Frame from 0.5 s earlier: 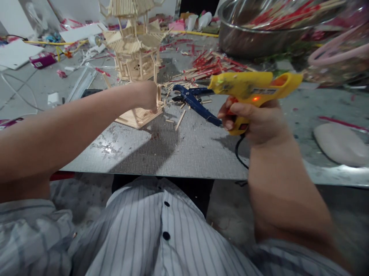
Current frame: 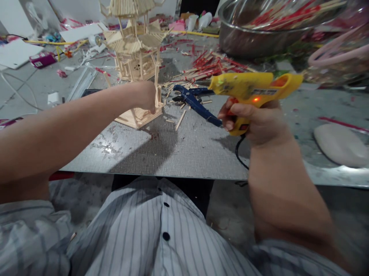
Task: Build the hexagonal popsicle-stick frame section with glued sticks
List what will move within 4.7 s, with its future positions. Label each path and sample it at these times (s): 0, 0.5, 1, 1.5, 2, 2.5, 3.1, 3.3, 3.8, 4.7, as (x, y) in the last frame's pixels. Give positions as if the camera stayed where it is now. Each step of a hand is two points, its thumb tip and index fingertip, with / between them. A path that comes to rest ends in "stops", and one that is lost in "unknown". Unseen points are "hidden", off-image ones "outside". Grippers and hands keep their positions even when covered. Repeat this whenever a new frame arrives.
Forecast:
yellow hot glue gun: (251, 91) (247, 91) (240, 98) (233, 103) (227, 108) stops
right hand: (227, 108)/(230, 106) (224, 111)/(225, 108) (215, 113)/(219, 115) unknown

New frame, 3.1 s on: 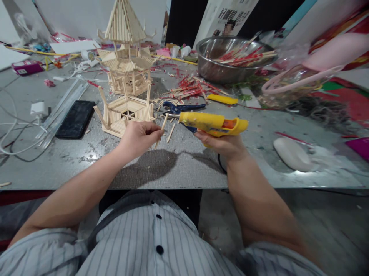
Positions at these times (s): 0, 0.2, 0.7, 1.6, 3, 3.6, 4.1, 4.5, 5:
left hand: (161, 132)/(160, 140) (162, 134)/(160, 140) (162, 135)/(160, 141) (164, 136)/(165, 138) (165, 135)/(156, 135) stops

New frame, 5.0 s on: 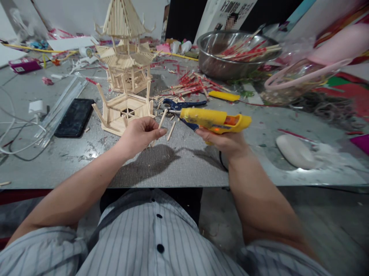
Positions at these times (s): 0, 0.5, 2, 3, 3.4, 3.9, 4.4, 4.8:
left hand: (165, 131)/(155, 134) (164, 132)/(157, 136) (162, 129)/(166, 136) (164, 129)/(161, 137) (163, 130)/(157, 135) (164, 131)/(155, 133) stops

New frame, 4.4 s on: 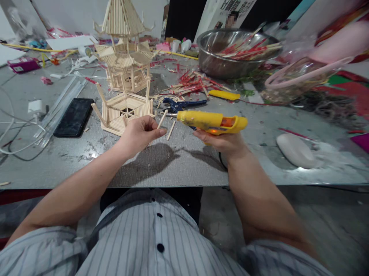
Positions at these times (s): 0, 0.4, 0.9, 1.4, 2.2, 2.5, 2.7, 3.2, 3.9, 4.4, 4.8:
yellow hot glue gun: (210, 123) (208, 124) (210, 123) (210, 120) (239, 112) (234, 119) stops
short wooden stick: (161, 123) (160, 124) (161, 122) (161, 121) (165, 127) (165, 126) (162, 123) (156, 118) (146, 132) stops
left hand: (165, 131)/(153, 132) (166, 133)/(153, 133) (164, 131)/(154, 132) (163, 128)/(161, 136) (170, 135)/(165, 138) (171, 133)/(168, 135) (167, 128)/(167, 130) (108, 113)/(113, 113) (129, 142)/(128, 133) (132, 141)/(128, 132) (134, 141)/(129, 134)
right hand: (191, 134)/(192, 127) (190, 135)/(190, 129) (191, 134)/(192, 128) (193, 130)/(197, 125) (230, 111)/(238, 118) (226, 101)/(234, 109) (163, 138)/(165, 132) (159, 116)/(162, 117) (151, 128)/(154, 127) stops

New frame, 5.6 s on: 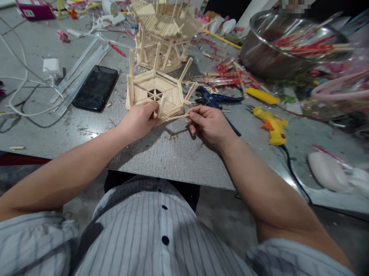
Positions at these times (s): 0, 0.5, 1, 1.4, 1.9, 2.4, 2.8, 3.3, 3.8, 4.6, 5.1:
hexagonal wooden stick frame: (157, 95) (156, 95) (157, 95) (156, 95) (156, 95) (156, 95) (156, 94) (156, 93) (157, 92) (163, 83) (163, 84)
short wooden stick: (177, 117) (176, 117) (175, 117) (176, 116) (175, 116) (175, 116) (178, 114) (173, 113) (168, 114) hidden hidden
left hand: (156, 120)/(154, 119) (157, 121)/(155, 119) (161, 123)/(157, 119) (162, 122)/(157, 118) (161, 122)/(157, 118) (162, 122)/(156, 119) (159, 122)/(156, 119) (151, 118)/(150, 115) (140, 114)/(143, 93) (173, 106)/(170, 108) (172, 107)/(169, 108)
right hand: (185, 113)/(187, 115) (183, 113)/(186, 115) (181, 112)/(184, 115) (181, 112)/(182, 113) (180, 113)/(180, 113) (179, 114)/(183, 112) (181, 114)/(189, 108) (181, 117)/(189, 106) (180, 115)/(186, 104) (180, 109)/(187, 97) (181, 110)/(188, 101)

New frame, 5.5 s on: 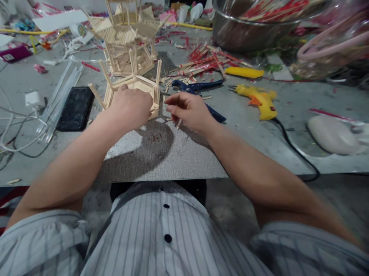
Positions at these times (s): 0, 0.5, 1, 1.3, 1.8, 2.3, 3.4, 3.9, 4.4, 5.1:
hexagonal wooden stick frame: (133, 93) (133, 93) (132, 94) (132, 94) (132, 93) (132, 94) (133, 97) (129, 100) stops
left hand: (144, 111)/(144, 112) (145, 110)/(140, 114) (145, 110)/(142, 114) (145, 109)/(143, 112) (144, 109)/(143, 110) (144, 108)/(144, 108) (148, 100)/(148, 106) (177, 153)/(180, 157) (181, 127)/(182, 125) (184, 123)/(185, 131)
right hand: (164, 110)/(165, 106) (176, 120)/(176, 119) (178, 116)/(177, 118) (169, 119)/(167, 121) (168, 113)/(161, 114) (167, 117)/(162, 119) (168, 117)/(161, 119) (169, 118)/(167, 118) (180, 122)/(184, 120) (181, 122)/(184, 120)

